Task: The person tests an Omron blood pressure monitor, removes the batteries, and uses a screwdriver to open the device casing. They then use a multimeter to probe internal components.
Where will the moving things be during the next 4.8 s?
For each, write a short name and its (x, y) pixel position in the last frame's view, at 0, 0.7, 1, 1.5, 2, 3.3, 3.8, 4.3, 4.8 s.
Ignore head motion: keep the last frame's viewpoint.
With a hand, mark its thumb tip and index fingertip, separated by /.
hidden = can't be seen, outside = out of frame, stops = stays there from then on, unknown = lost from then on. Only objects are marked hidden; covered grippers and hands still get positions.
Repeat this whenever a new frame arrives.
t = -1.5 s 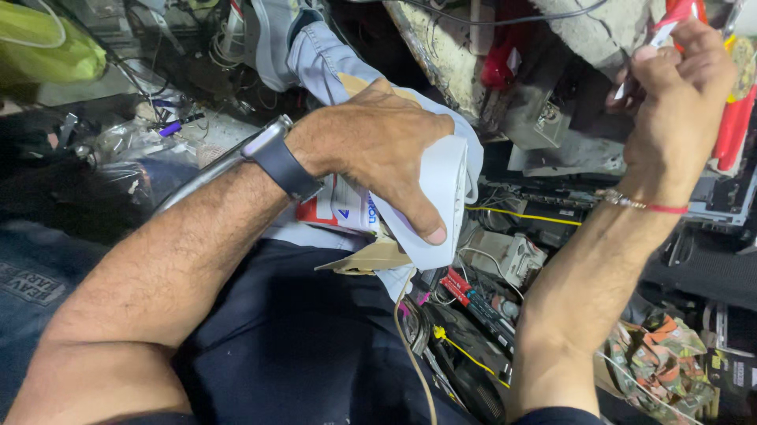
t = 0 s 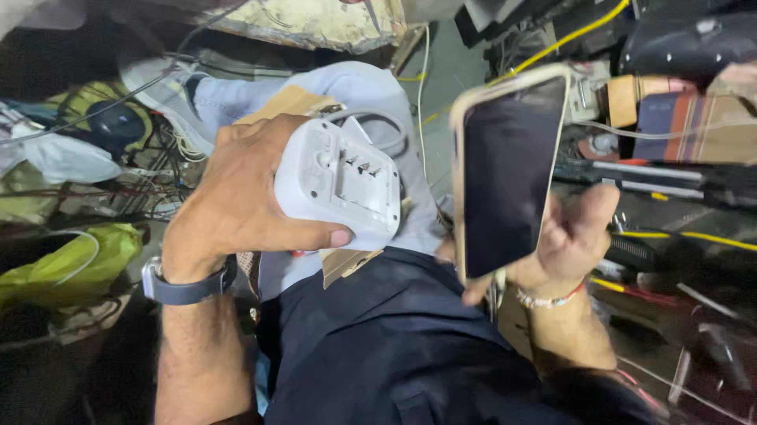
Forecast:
white blood pressure monitor: (341, 185) (321, 232) (362, 333) (374, 396) (368, 397) (490, 177) (487, 176) (489, 176) (487, 185)
smartphone in a cream case: (511, 175) (564, 96) (497, 138) hidden hidden hidden hidden hidden hidden
red-handled knife tool: hidden hidden hidden (630, 221) (630, 221) (696, 213) (598, 212) (598, 197) (589, 197)
left hand: (335, 241)/(318, 132) (324, 299)/(304, 197) (359, 391)/(344, 267) (349, 384)/(367, 362) (350, 394)/(361, 360) (474, 218)/(493, 113) (482, 213)/(484, 118) (482, 216)/(487, 120) (476, 226)/(496, 122)
right hand: (557, 197)/(519, 116) (606, 121)/(540, 91) (530, 131)/(489, 132) (553, 210)/(546, 218) (534, 232)/(536, 237) (674, 198)/(670, 184) (544, 189)/(573, 191) (536, 179)/(564, 185) (533, 189)/(556, 195)

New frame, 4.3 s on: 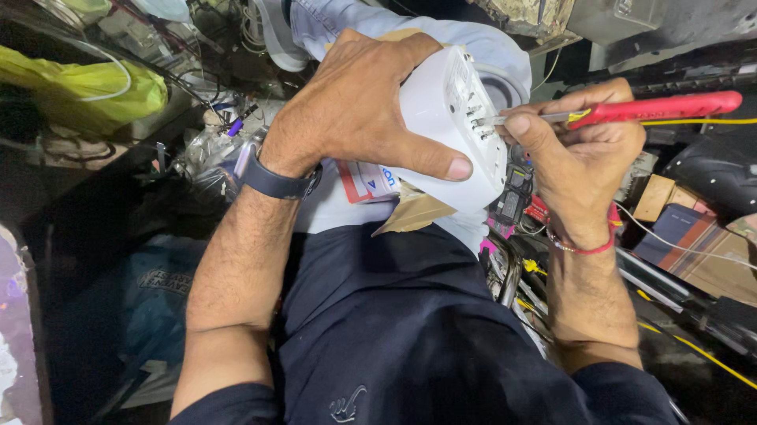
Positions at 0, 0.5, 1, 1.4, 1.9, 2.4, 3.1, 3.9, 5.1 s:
red-handled knife tool: (613, 112) (604, 114) (623, 121) (584, 142) (577, 161) (566, 163) stops
right hand: (519, 114)/(559, 111) (520, 127)/(553, 126) (540, 115)/(568, 113) (499, 134)/(522, 114) (500, 129)/(519, 125) (493, 119)/(511, 120) (484, 117)/(513, 120) (485, 123)/(514, 124) (486, 124)/(516, 125)

